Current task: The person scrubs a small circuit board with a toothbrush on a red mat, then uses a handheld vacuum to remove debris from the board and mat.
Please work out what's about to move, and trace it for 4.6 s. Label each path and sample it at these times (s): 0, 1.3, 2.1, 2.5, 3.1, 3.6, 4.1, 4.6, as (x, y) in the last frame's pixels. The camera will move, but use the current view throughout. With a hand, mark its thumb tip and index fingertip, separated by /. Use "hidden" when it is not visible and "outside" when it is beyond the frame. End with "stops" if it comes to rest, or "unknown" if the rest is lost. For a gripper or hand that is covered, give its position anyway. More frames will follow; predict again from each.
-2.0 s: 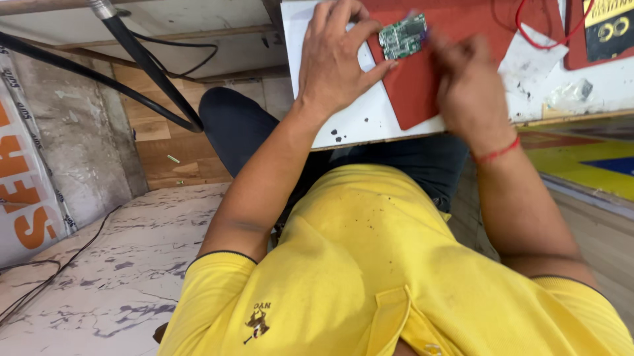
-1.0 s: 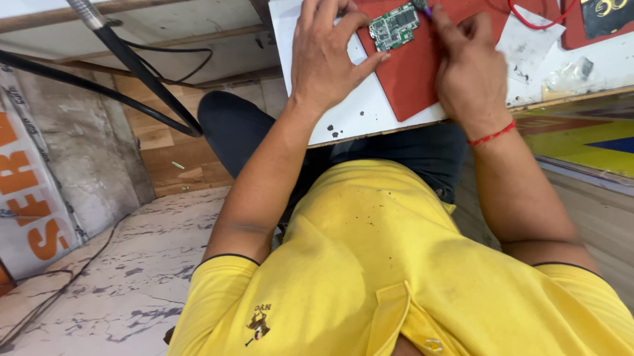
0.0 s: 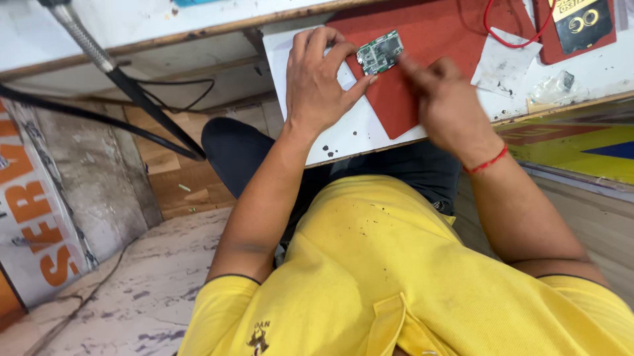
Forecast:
purple and teal toothbrush: (398, 55) (393, 46) (382, 64) (380, 71) (377, 79) (389, 54) (371, 70) (373, 63)
right hand: (425, 88)/(402, 57) (418, 90)/(393, 62) (418, 92)/(393, 65) (419, 96)/(394, 69) (414, 98)/(393, 71) (414, 80)/(398, 53) (414, 94)/(385, 65) (410, 84)/(381, 59)

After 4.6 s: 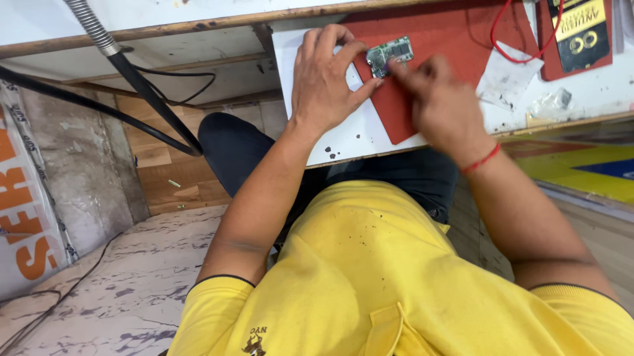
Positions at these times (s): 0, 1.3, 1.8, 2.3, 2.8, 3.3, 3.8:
small green circuit board: (389, 55) (385, 61) (381, 62) (376, 63) (372, 65) (378, 53) (381, 52)
purple and teal toothbrush: (386, 64) (397, 53) (396, 48) (404, 46) (382, 69) (392, 52) (376, 65)
right hand: (422, 88)/(395, 61) (419, 89)/(393, 62) (430, 79)/(396, 52) (430, 85)/(404, 54) (412, 100)/(389, 66) stops

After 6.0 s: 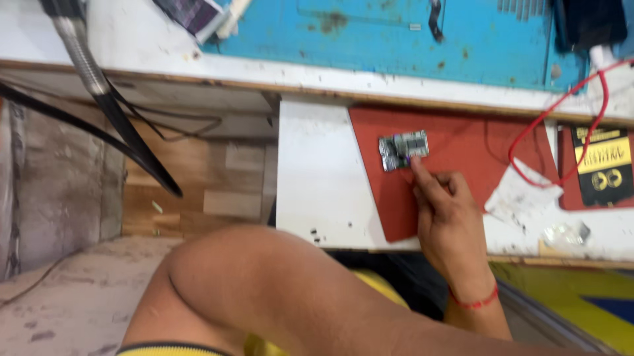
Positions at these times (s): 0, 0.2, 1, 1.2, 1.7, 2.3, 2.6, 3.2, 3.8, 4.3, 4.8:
purple and teal toothbrush: (407, 158) (416, 154) (390, 163) (401, 160) (394, 164) (420, 149) (404, 156) (407, 150) (403, 149) (392, 168) (393, 160)
right hand: (423, 195)/(416, 164) (427, 195)/(420, 163) (429, 206)/(406, 165) (430, 197)/(410, 160) (435, 198)/(411, 161) (446, 191)/(428, 152) (435, 190)/(414, 152) (430, 195)/(406, 159) (434, 196)/(410, 153) (433, 207)/(407, 168) (432, 203)/(408, 164)

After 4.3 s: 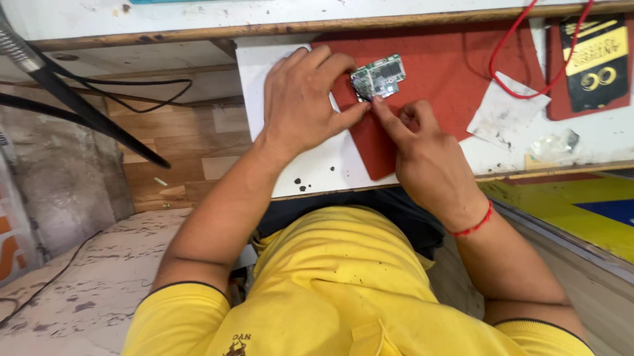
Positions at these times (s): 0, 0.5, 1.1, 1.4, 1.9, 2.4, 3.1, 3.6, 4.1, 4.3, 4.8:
small green circuit board: (378, 78) (381, 68) (374, 77) (380, 73) (384, 68) (385, 66) (381, 71) stops
purple and teal toothbrush: (369, 96) (370, 88) (404, 57) (379, 89) (371, 89) (375, 91) (383, 87) (377, 82) (394, 65) (402, 59) (406, 67)
left hand: (367, 106)/(350, 69) (365, 100)/(350, 65) (370, 104)/(353, 67) (375, 103)/(361, 68) (376, 101)/(362, 68) (370, 98)/(362, 60) (370, 100)/(357, 59) (362, 103)/(353, 62) stops
right hand: (418, 132)/(385, 93) (417, 128)/(386, 88) (432, 105)/(410, 65) (432, 115)/(400, 82) (424, 119)/(391, 81) (426, 121)/(396, 88) (427, 113)/(400, 77) (421, 119)/(391, 78) (427, 107)/(403, 65) (425, 106)/(403, 66) (435, 117)/(410, 71)

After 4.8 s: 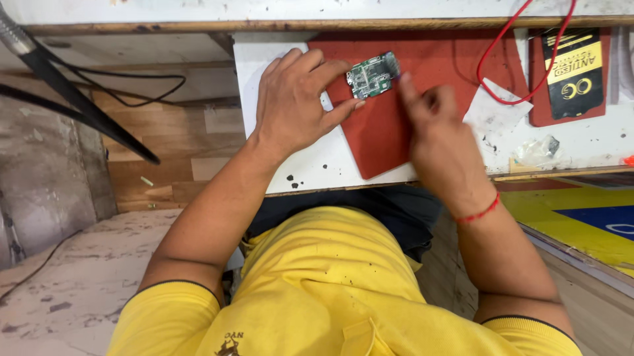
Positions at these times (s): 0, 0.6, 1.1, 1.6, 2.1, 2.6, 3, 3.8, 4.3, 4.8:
small green circuit board: (372, 76) (370, 94) (373, 88) (381, 85) (382, 81) (378, 81) (385, 78) (348, 88) stops
purple and teal toothbrush: (398, 74) (379, 107) (365, 98) (390, 84) (405, 75) (412, 64) (377, 90) (442, 67) (471, 125) (471, 125)
black hot-air wand with hose: hidden hidden hidden hidden hidden hidden hidden outside (313, 97) (277, 106)
left hand: (360, 104)/(346, 67) (366, 111)/(349, 77) (362, 111)/(347, 77) (366, 111)/(351, 78) (368, 108)/(353, 74) (367, 108)/(350, 72) (368, 109)/(353, 73) outside (254, 132)/(268, 111) (294, 96)/(309, 67)
right hand: (425, 123)/(401, 78) (409, 147)/(388, 106) (409, 127)/(380, 95) (423, 116)/(397, 77) (432, 119)/(408, 77) (427, 117)/(406, 73) (423, 131)/(396, 94) (444, 91)/(450, 66) (343, 101)/(352, 60) (340, 116)/(388, 44)

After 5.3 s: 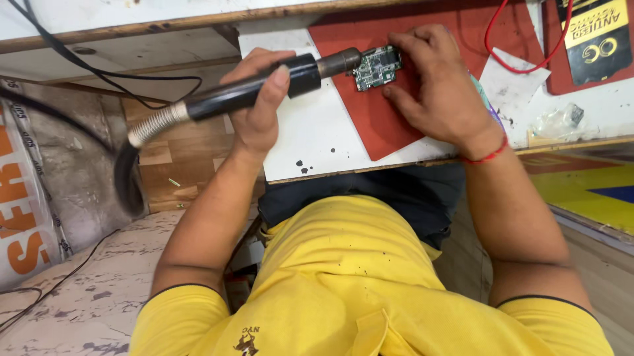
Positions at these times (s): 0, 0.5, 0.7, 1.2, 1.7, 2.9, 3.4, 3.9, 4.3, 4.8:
small green circuit board: (376, 67) (366, 71) (363, 71) (357, 70) (352, 45) (353, 41) (353, 38) (356, 37) (352, 37) (350, 38)
black hot-air wand with hose: (260, 87) (264, 87) (265, 91) (265, 85) (271, 87) (262, 80) (278, 94) (266, 79) (278, 92) (262, 79)
left hand: (292, 84)/(300, 65) (300, 79)/(297, 57) (303, 82)/(301, 63) (290, 67)/(297, 64) (291, 61)/(291, 50) (300, 64)/(292, 49) (307, 69)/(297, 51) (304, 61)/(295, 46) (308, 66)/(298, 49) (302, 65)/(292, 47)
right hand: (391, 92)/(395, 39) (386, 87)/(388, 47) (387, 83)/(386, 49) (381, 73)/(358, 42) (379, 52)/(363, 23) (381, 44)/(370, 16) (384, 46)/(369, 15) (386, 45)/(372, 14) (384, 44)/(373, 12) (381, 43)/(371, 12)

